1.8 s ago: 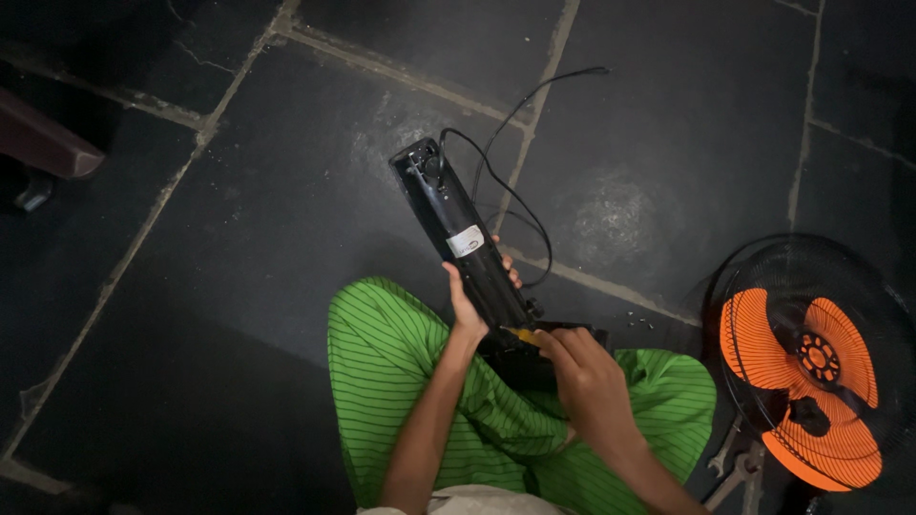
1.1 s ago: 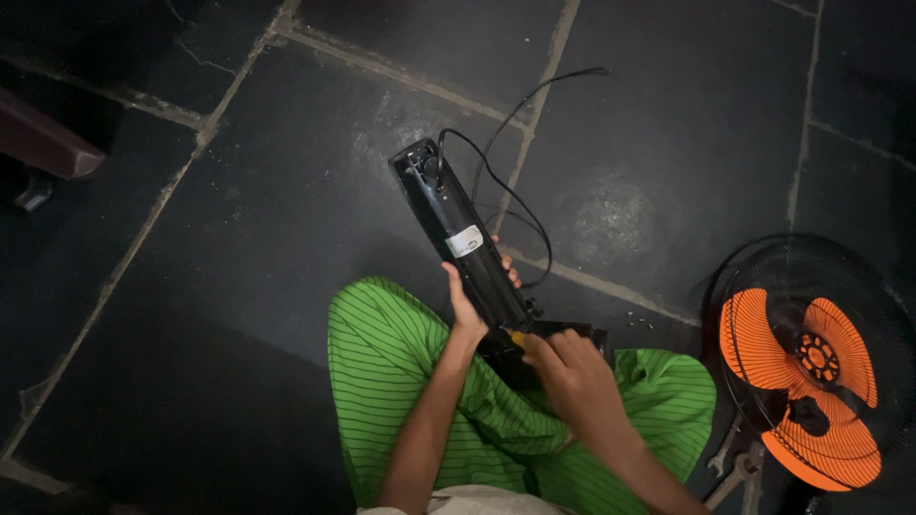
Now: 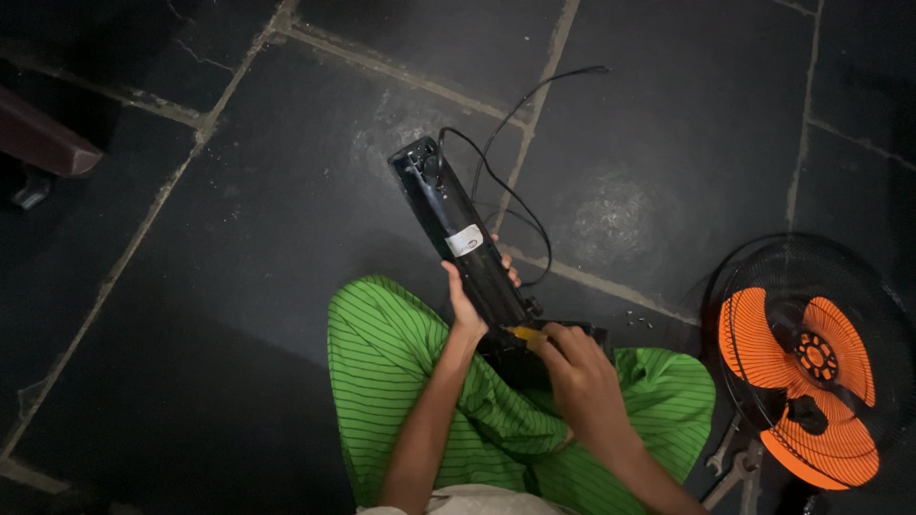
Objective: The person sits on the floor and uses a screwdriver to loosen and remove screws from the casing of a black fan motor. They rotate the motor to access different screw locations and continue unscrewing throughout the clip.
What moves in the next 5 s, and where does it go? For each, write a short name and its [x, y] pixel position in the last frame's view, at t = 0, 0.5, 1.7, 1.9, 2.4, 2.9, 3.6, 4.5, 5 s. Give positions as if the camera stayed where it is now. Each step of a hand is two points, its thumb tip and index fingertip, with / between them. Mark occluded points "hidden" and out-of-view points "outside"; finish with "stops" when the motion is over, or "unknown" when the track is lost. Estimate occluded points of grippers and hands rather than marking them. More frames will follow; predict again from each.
black fan motor with stand casing: [475, 263] [474, 263] [475, 263] [476, 263] [479, 265] [481, 269] [462, 276] [441, 267] [444, 267]
yellow-handled screwdriver: [531, 336] [530, 338] [531, 341] [532, 341] [536, 344] [556, 352] [553, 363] [523, 365] [518, 355]
left hand: [439, 261]/[494, 238] [437, 261]/[494, 238] [439, 262]/[496, 238] [439, 262]/[495, 238] [442, 261]/[495, 237] [446, 267]/[500, 246] [427, 284]/[488, 254] [411, 275]/[472, 258] [415, 275]/[475, 262]
right hand: [550, 359]/[538, 340] [547, 357]/[540, 337] [546, 358]/[542, 334] [547, 359]/[544, 338] [548, 366]/[550, 348] [559, 361]/[564, 343] [559, 373]/[564, 359] [522, 379]/[526, 367] [515, 369]/[526, 350]

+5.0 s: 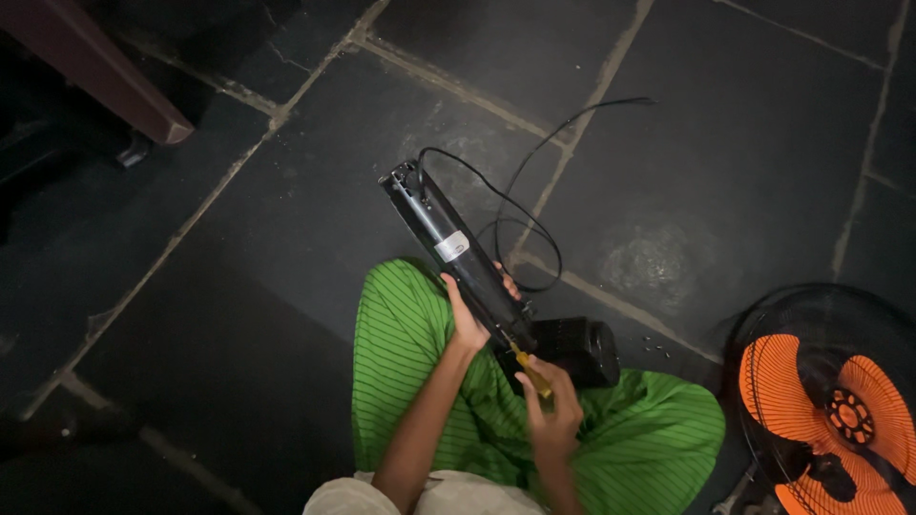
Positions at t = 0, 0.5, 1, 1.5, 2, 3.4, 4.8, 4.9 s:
right hand: [521, 377]/[534, 360] [521, 366]/[530, 352] [513, 373]/[522, 355] [518, 375]/[513, 359] [519, 374]/[520, 353] [535, 380]/[521, 366] stops

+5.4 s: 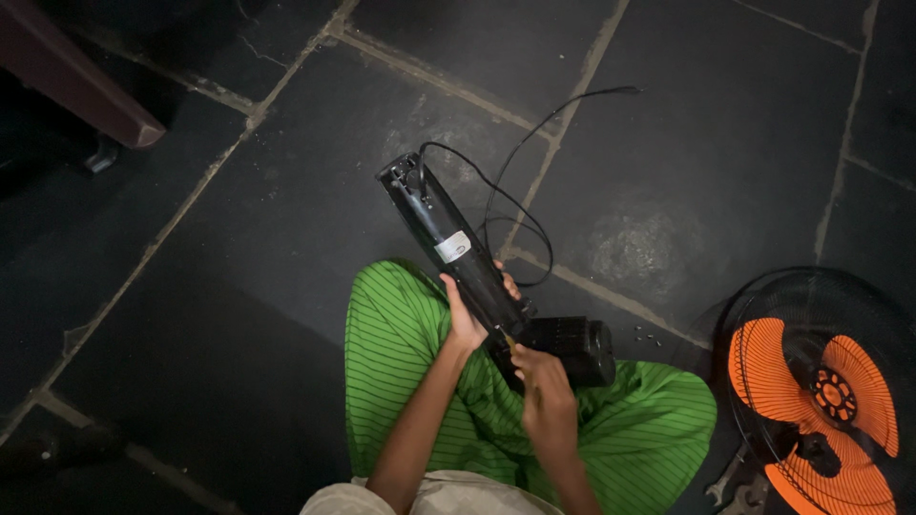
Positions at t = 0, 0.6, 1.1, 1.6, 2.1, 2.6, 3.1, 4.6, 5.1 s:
right hand: [528, 373]/[517, 360] [528, 377]/[519, 360] [527, 379]/[519, 360] [524, 378]/[517, 360] [522, 375]/[521, 355] [515, 361]/[530, 353] [497, 372]/[503, 348] [521, 373]/[530, 358] [522, 374]/[526, 357]

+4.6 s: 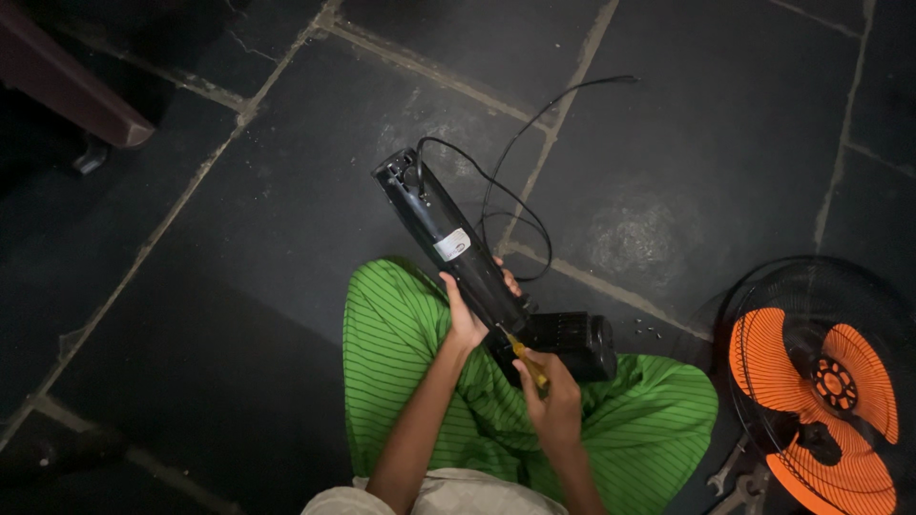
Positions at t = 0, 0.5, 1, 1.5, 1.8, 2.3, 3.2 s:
yellow-handled screwdriver: [525, 358] [523, 358] [520, 353] [520, 360] [517, 361] [522, 365] [547, 376]
right hand: [521, 368]/[529, 353] [522, 370]/[525, 352] [543, 376]/[522, 353] [510, 366]/[532, 363] [503, 378]/[515, 358] [512, 371]/[520, 350] [540, 383]/[547, 372]

